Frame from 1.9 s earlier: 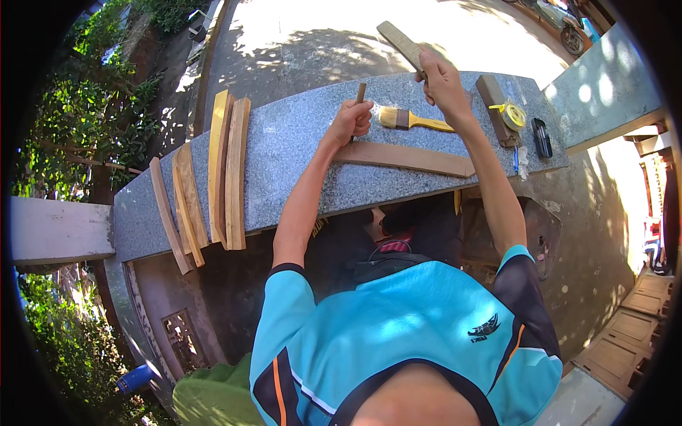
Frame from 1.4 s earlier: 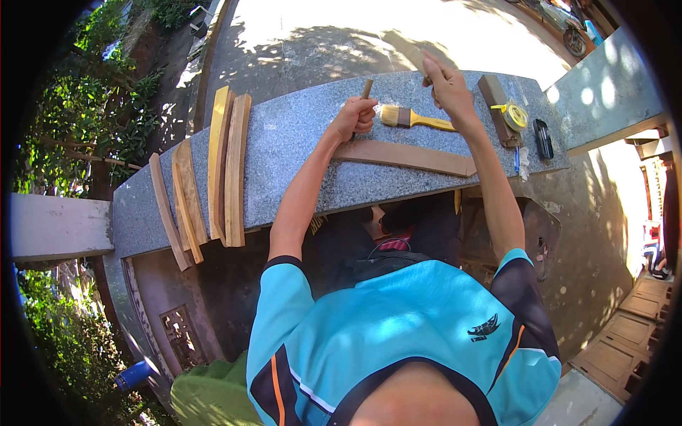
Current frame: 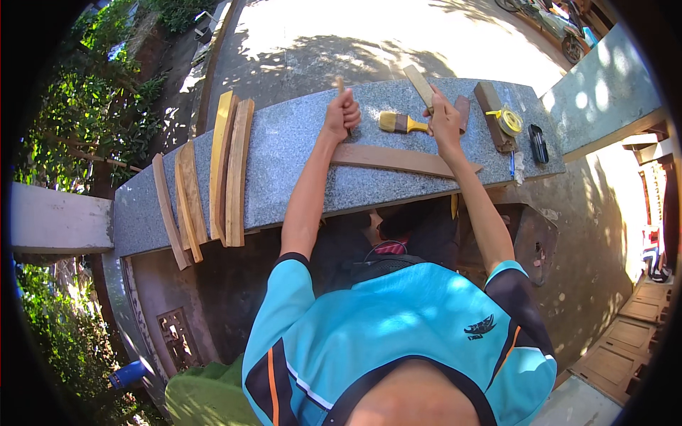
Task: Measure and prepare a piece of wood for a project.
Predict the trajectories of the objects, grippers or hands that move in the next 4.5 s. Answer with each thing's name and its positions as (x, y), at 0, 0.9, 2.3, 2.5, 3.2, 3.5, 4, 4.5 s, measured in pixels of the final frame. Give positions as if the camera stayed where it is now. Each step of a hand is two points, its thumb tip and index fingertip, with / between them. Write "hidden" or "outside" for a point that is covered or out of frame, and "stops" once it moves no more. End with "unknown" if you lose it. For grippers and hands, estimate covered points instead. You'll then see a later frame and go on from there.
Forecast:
small carving chisel: (344, 102) (335, 123) (331, 117) (332, 120) (347, 117) stops
short wooden block mallet: (423, 88) (407, 114) (407, 111) (407, 113) (402, 108) (407, 48) (372, 83) (400, 50)
left hand: (349, 89)/(343, 106) (340, 107)/(340, 124) (333, 100)/(333, 119) (333, 101)/(333, 120) (361, 109)/(352, 123) stops
right hand: (437, 96)/(428, 88) (419, 121)/(413, 111) (422, 120)/(417, 111) (421, 120)/(414, 113) (420, 113)/(410, 106) (410, 61)/(402, 47) (388, 73)/(380, 81) (398, 57)/(394, 70)

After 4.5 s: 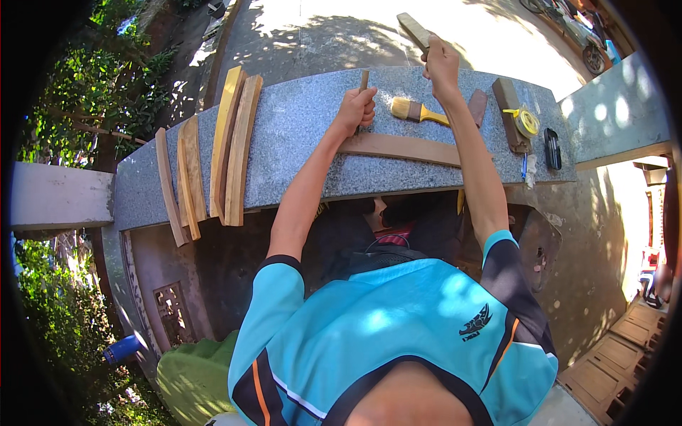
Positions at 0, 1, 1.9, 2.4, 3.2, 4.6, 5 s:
small carving chisel: (361, 97) (367, 98) (339, 97) (344, 138) (318, 111) (364, 113) (363, 117)
short wooden block mallet: (420, 35) (396, 72) (404, 100) stops
left hand: (375, 89)/(363, 102) (378, 93)/(366, 102) (348, 83)/(345, 100) (347, 145)/(352, 137) (317, 95)/(324, 98) (374, 98)/(360, 119) (384, 105)/(362, 122)
right hand: (417, 42)/(412, 55) (422, 50)/(417, 64) (421, 106)/(414, 97) (418, 104)/(413, 96) (422, 103)/(415, 96) stops

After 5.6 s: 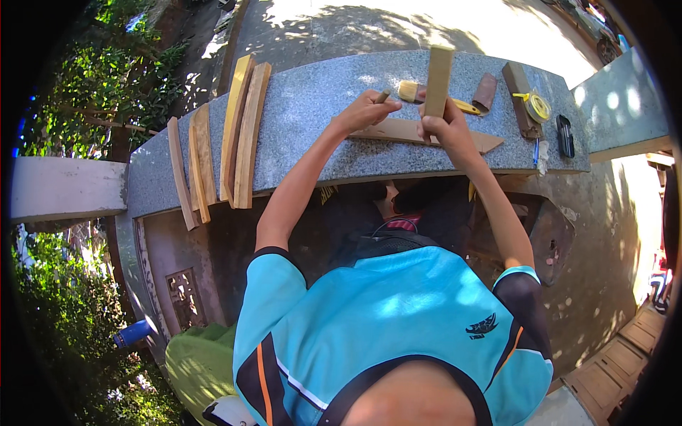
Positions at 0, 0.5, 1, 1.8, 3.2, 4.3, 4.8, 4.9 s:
small carving chisel: (378, 102) (388, 107) (406, 127) (333, 121) (345, 91) (363, 88) (368, 100) (375, 99)
short wooden block mallet: (437, 85) (441, 95) (445, 125) (458, 87) (459, 86) (458, 84) (442, 57) (427, 68)
left hand: (400, 103)/(381, 116) (405, 116)/(384, 125) (410, 134)/(395, 134) (343, 126)/(345, 119) (353, 69)/(353, 89) (381, 80)/(365, 99) (386, 98)/(369, 111) (391, 99)/(373, 112)
right hand: (429, 114)/(423, 94) (419, 130)/(431, 121) (440, 145)/(436, 144) (450, 99)/(450, 108) (452, 99)/(452, 107) (449, 98)/(450, 105) (430, 85)/(438, 75) (418, 93)/(427, 81)

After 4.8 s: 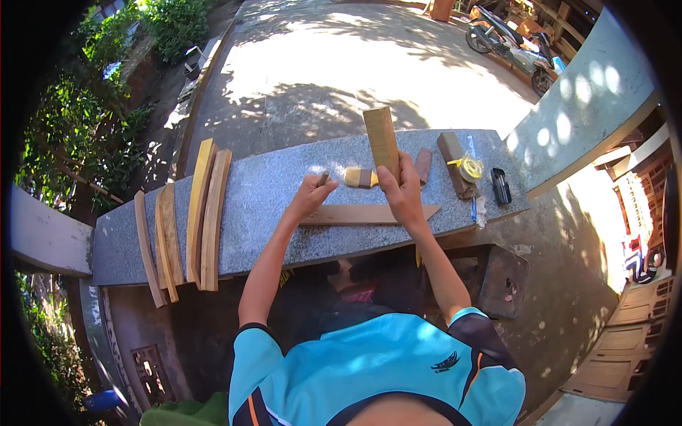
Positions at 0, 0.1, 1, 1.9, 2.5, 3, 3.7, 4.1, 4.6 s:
small carving chisel: (320, 185) (326, 184) (342, 182) (279, 187) (304, 208) (291, 189) (305, 185) stops
short wooden block mallet: (383, 144) (370, 155) (396, 159) (395, 158) (390, 161) stops
left hand: (336, 182)/(321, 195) (340, 183)/(325, 196) (351, 187)/(343, 196) (292, 169)/(291, 185) (311, 212)/(310, 206) (289, 166)/(297, 182) (313, 164)/(299, 187) stops
right hand: (373, 171)/(380, 160) (363, 179)/(371, 166) (382, 174)/(380, 181) (395, 168)/(394, 174) (389, 173)/(389, 177) stops

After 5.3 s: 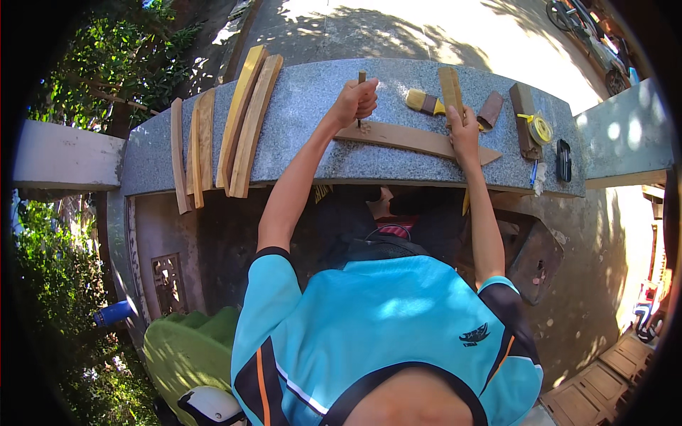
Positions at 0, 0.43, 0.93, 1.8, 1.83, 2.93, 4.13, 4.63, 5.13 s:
small carving chisel: (360, 99) (364, 95) (362, 106) (370, 94) (371, 95) (384, 103) (339, 98) (345, 97) (348, 97)
short wooden block mallet: (452, 96) (451, 88) (413, 49) (401, 78) (404, 75) (452, 59) (444, 88) (429, 93) (413, 103)
left hand: (374, 79)/(354, 99) (384, 81)/(364, 98) (376, 94)/(363, 108) (386, 93)/(377, 106) (386, 94)/(377, 106) (404, 98)/(384, 103) (343, 75)/(339, 95) (352, 73)/(348, 91) (354, 75)/(349, 95)
right hand: (450, 108)/(450, 111) (449, 103)/(451, 103) (420, 72)/(425, 60) (413, 83)/(424, 78) (411, 85)/(421, 80) (451, 71)/(443, 86) (441, 99)/(447, 99) (427, 103)/(439, 100) (416, 116)/(427, 98)

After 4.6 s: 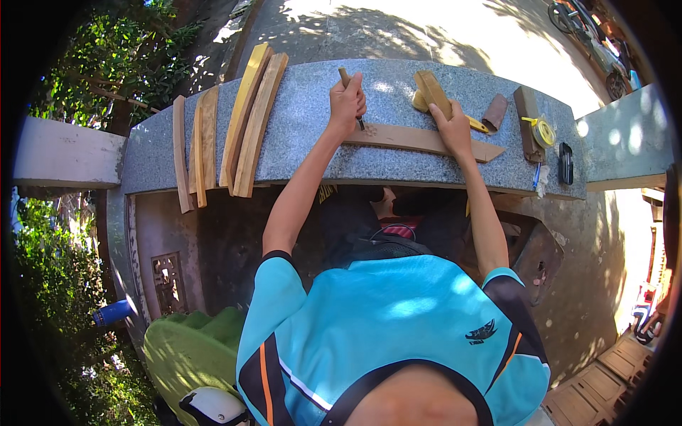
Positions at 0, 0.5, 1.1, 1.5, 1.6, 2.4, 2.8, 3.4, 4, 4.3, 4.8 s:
small carving chisel: (352, 98) (354, 99) (341, 114) (347, 102) (357, 104) (406, 141) (415, 136) (406, 141) (421, 147) (406, 147) (408, 147)
short wooden block mallet: (435, 96) (419, 105) (410, 106) (411, 99) (417, 101) (412, 105) stops
flat wooden plank with an angled end: (423, 140) (423, 140) (423, 140) (423, 140) (423, 140) (437, 141) (444, 150) (435, 150) stops
left hand: (359, 74)/(355, 92) (361, 77)/(356, 96) (335, 88)/(339, 107) (347, 76)/(347, 96) (366, 86)/(360, 105) (377, 136)/(372, 126) (377, 127)/(372, 125) (364, 108)/(357, 113) (376, 104)/(366, 109) stops
right hand: (433, 106)/(444, 102) (422, 118)/(433, 101) (416, 122)/(423, 99) (419, 117)/(428, 95) (422, 118)/(433, 94) (432, 147)/(432, 137) (427, 156)/(424, 135) (417, 155)/(411, 139) (435, 161)/(420, 142) (418, 155)/(406, 141) (420, 160)/(407, 145)

